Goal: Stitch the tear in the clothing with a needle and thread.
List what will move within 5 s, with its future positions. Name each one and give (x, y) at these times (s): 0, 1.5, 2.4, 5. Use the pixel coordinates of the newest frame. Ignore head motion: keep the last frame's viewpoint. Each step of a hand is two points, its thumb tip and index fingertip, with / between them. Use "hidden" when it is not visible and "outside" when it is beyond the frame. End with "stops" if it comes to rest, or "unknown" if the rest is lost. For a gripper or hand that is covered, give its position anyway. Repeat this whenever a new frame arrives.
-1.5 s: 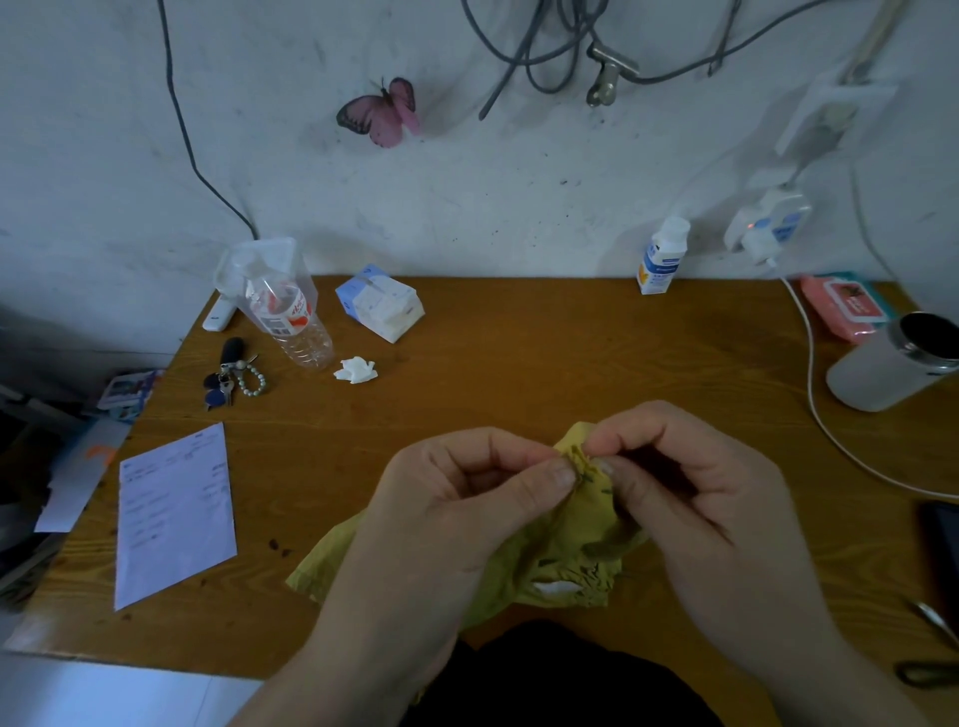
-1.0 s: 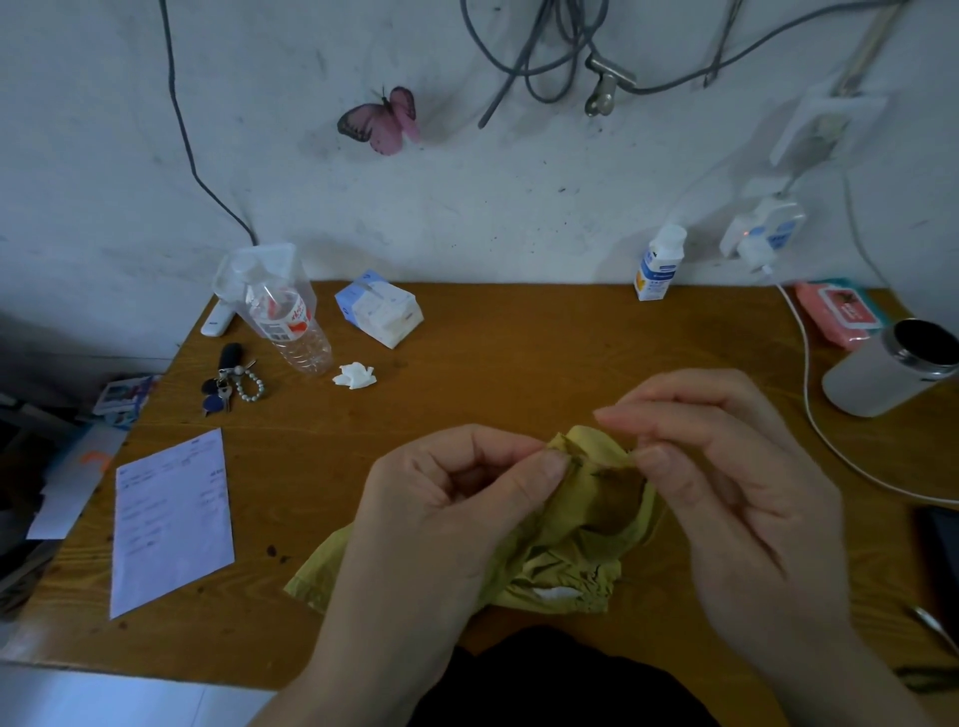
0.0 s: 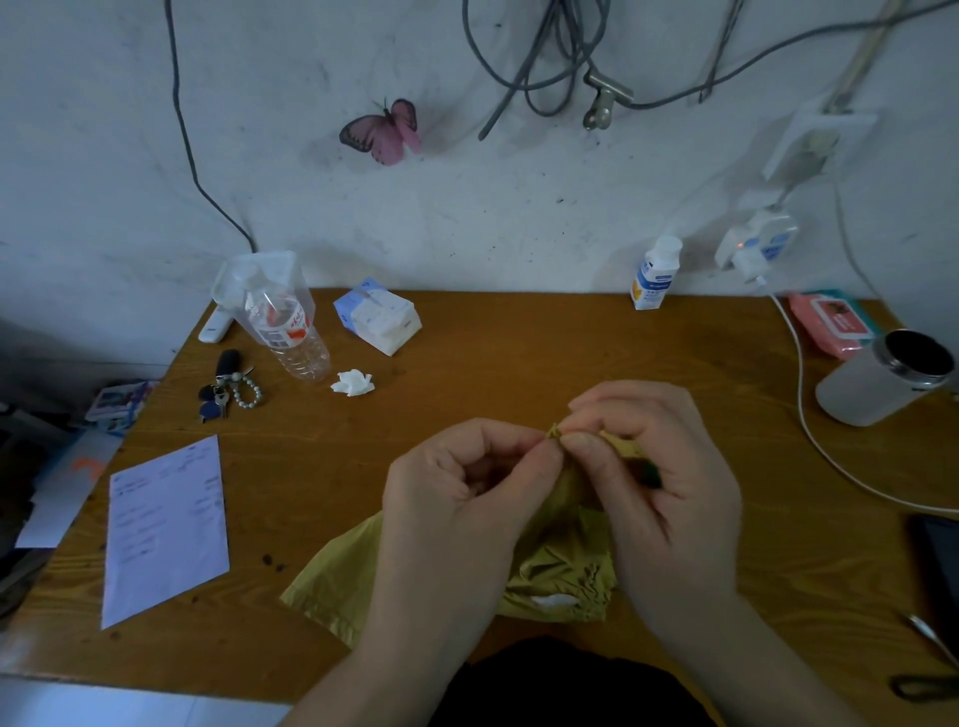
mustard yellow shorts: (542, 547) (499, 521) (498, 522) (570, 554)
sewing needle with dark thread: (559, 424) (680, 379) (653, 367) (563, 429)
left hand: (572, 451)/(583, 434) (466, 402)/(486, 395) (468, 395)/(490, 387) (528, 438)/(539, 453)
right hand: (579, 416)/(566, 417) (657, 405)/(655, 432) (644, 404)/(633, 423) (573, 462)/(576, 457)

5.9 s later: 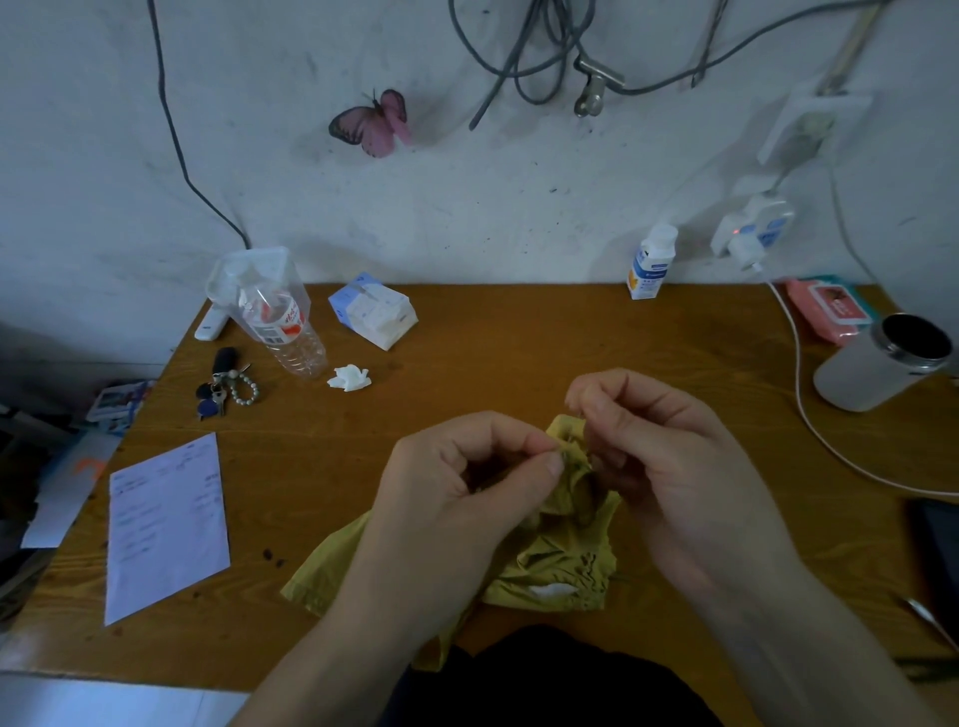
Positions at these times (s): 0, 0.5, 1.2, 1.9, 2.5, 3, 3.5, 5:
mustard yellow shorts: (539, 547) (539, 546) (509, 533) (507, 527) (492, 521) (465, 510) (457, 497) (480, 493)
sewing needle with dark thread: (611, 353) (642, 322) hidden hidden hidden hidden hidden hidden
left hand: (579, 468)/(583, 461) (579, 474)/(598, 474) (550, 447)/(552, 439) (516, 437)/(541, 422) (490, 404)/(509, 391) (459, 388)/(463, 382) (450, 375)/(453, 360) (517, 533)/(521, 506)
right hand: (575, 402)/(567, 420) (622, 334)/(622, 348) (662, 345)/(662, 347) (536, 431)/(524, 427) (529, 463)/(535, 456) (532, 440)/(506, 396) (531, 375)/(509, 366) (556, 521)/(551, 494)

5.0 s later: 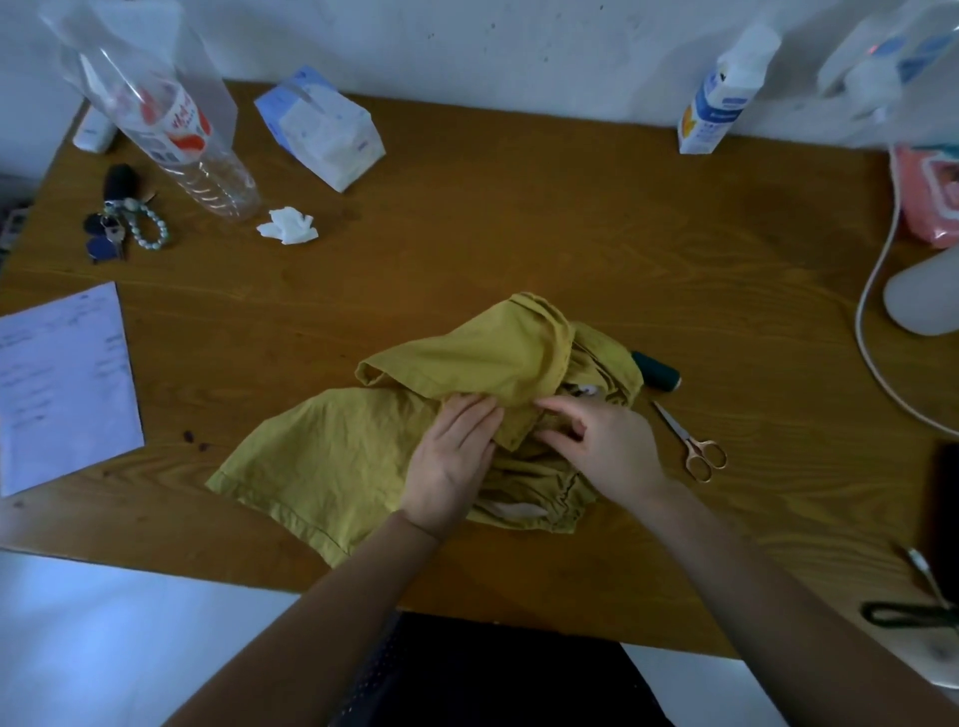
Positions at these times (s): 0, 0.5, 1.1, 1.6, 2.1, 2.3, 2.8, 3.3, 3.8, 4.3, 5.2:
mustard yellow shorts: (442, 397) (433, 398) (435, 418) stops
sewing needle with dark thread: hidden hidden hidden hidden (569, 502) (566, 480) (495, 442) (488, 448) (516, 434) (527, 427) (550, 440)
left hand: (484, 442)/(493, 413) (480, 429)/(484, 414) (494, 451)/(502, 435) (494, 479)/(514, 478) (495, 462)/(522, 465) (483, 468)/(500, 473) (479, 456)/(493, 468) (475, 436)/(484, 446) (479, 447)/(486, 450) (474, 444)/(477, 441) (467, 453)/(469, 455)
right hand: (533, 435)/(532, 403) (538, 413)/(533, 385) (548, 417)/(541, 395) (591, 413)/(561, 417) (563, 517)/(533, 513) (563, 496)/(550, 499) (514, 438)/(496, 429) (493, 454)/(493, 450) (524, 418)/(515, 416) (544, 418)/(531, 420) (571, 430)/(559, 429)

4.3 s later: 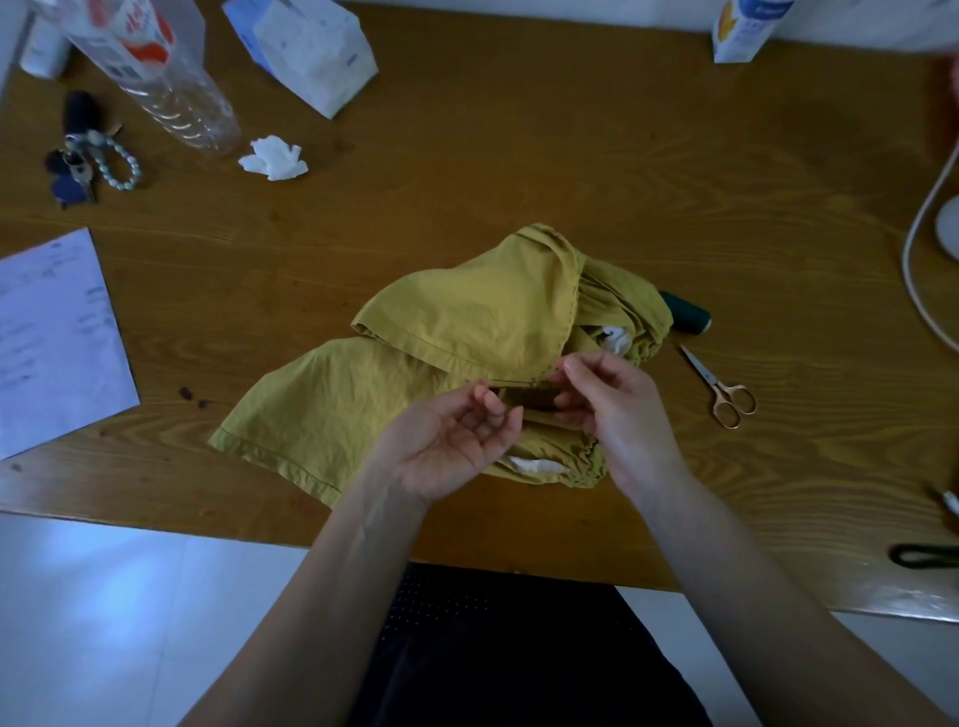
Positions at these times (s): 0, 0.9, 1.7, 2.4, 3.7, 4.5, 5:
sewing needle with dark thread: (548, 373) (573, 387) (567, 389) (563, 392) (562, 381) hidden hidden
left hand: (493, 392)/(496, 389) (484, 403)/(486, 405) (519, 401)/(543, 432) (505, 385)/(516, 395) (539, 408)/(535, 422) (539, 404)/(530, 418) (536, 413)/(539, 419)
right hand: (567, 364)/(553, 365) (596, 376)/(583, 375) (594, 379)/(583, 383) (594, 378)/(580, 381) (586, 357)/(572, 363) (592, 290)/(581, 300) (635, 255)/(624, 262)

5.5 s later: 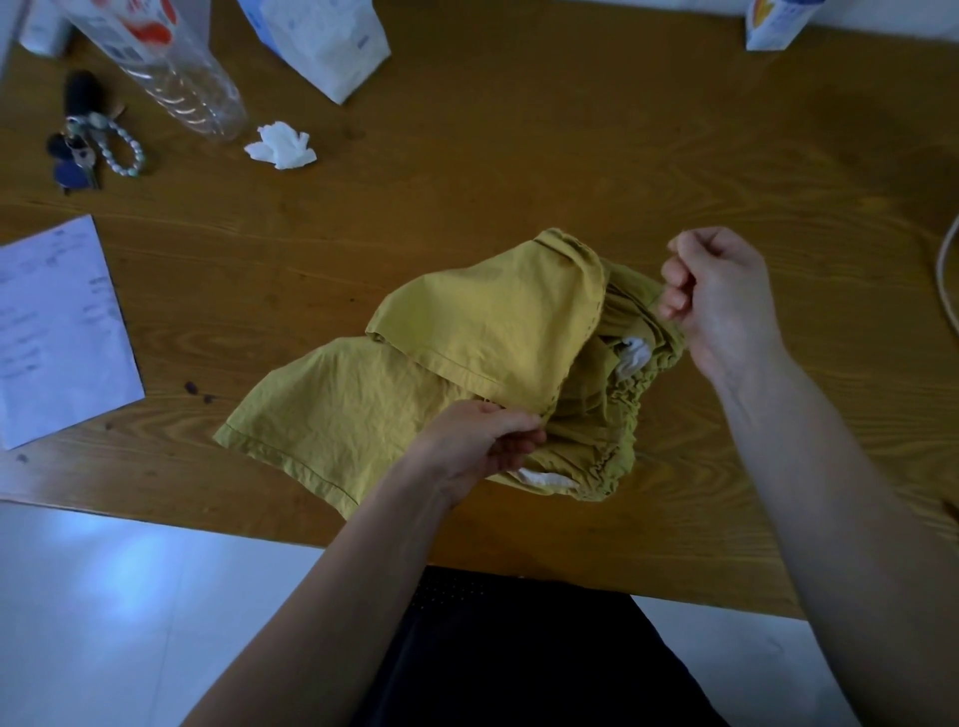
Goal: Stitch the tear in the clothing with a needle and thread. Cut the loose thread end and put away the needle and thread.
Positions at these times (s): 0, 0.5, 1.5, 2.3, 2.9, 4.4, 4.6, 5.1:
sewing needle with dark thread: hidden hidden hidden (493, 272) (478, 270) (383, 209) (393, 216) (417, 228)
small rose-gold scissors: (739, 399) (739, 399) (739, 399) (734, 395) (722, 405) (662, 434) (654, 430) (631, 387)
left hand: (541, 424)/(542, 432) (539, 424)/(539, 432) (549, 334)/(561, 335) (507, 302)/(502, 303) (494, 299)/(486, 300) (414, 243)/(411, 249) (417, 252)/(416, 252) (441, 262)/(441, 262)
right hand: (680, 241)/(670, 247) (700, 229)/(690, 234) (545, 304)/(534, 313) (755, 412)/(754, 404) (730, 426)/(751, 406) (607, 439)/(617, 427) (607, 433)/(621, 436) (615, 398)/(628, 393)

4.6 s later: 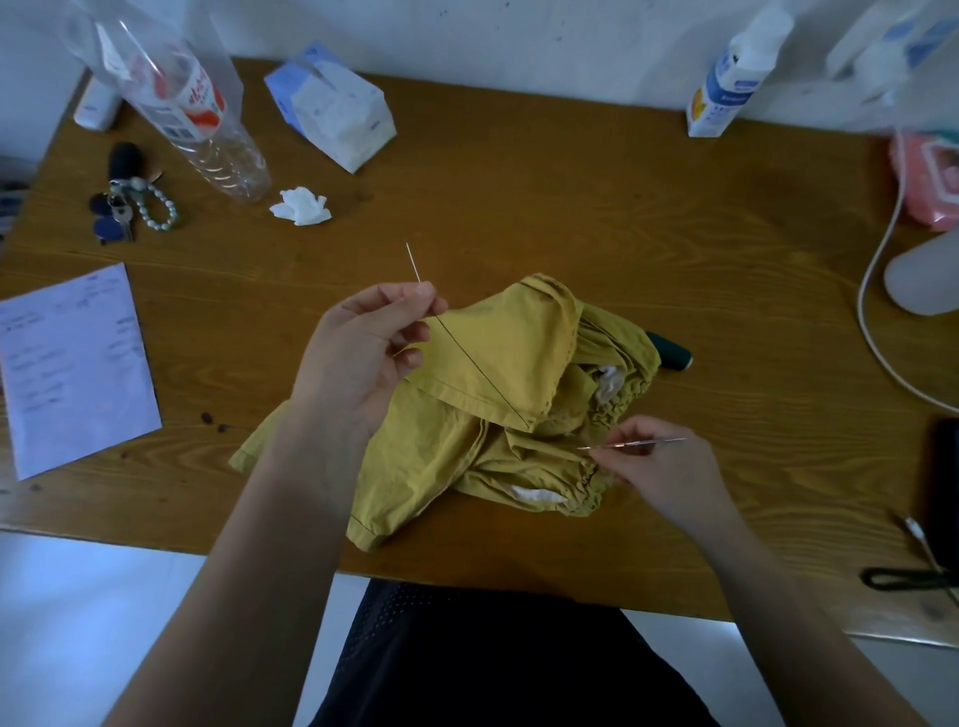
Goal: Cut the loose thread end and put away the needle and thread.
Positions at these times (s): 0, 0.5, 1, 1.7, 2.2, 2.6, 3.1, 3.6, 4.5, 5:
sewing needle with dark thread: (414, 264) (432, 273) (395, 233) (396, 251) (393, 254) (410, 251) (512, 256) (555, 259) (584, 256) (600, 276)
small rose-gold scissors: (629, 444) (609, 408) (577, 443) (533, 448) (533, 449) (607, 463) (688, 445) (725, 415) (745, 367) (745, 367)
dark green thread spool: (670, 351) (670, 351) (670, 351) (670, 351) (670, 351) (670, 351) (670, 351) (670, 351) (679, 342) (679, 389)
left hand: (431, 291)/(432, 291) (449, 300)/(451, 299) (421, 261)/(419, 266) (417, 278)/(416, 280) (416, 281)/(414, 285) (431, 280)/(431, 281) (527, 288)/(529, 294) (565, 296)/(573, 302) (587, 292)/(598, 297) (609, 312)/(607, 316)
right hand: (589, 450)/(602, 452) (596, 421)/(607, 416) (555, 465)/(544, 473) (528, 441)/(510, 474) (520, 450)/(516, 477) (577, 469)/(577, 462) (666, 465)/(672, 450) (683, 434)/(684, 415) (671, 349)/(683, 327) (662, 398)/(682, 391)

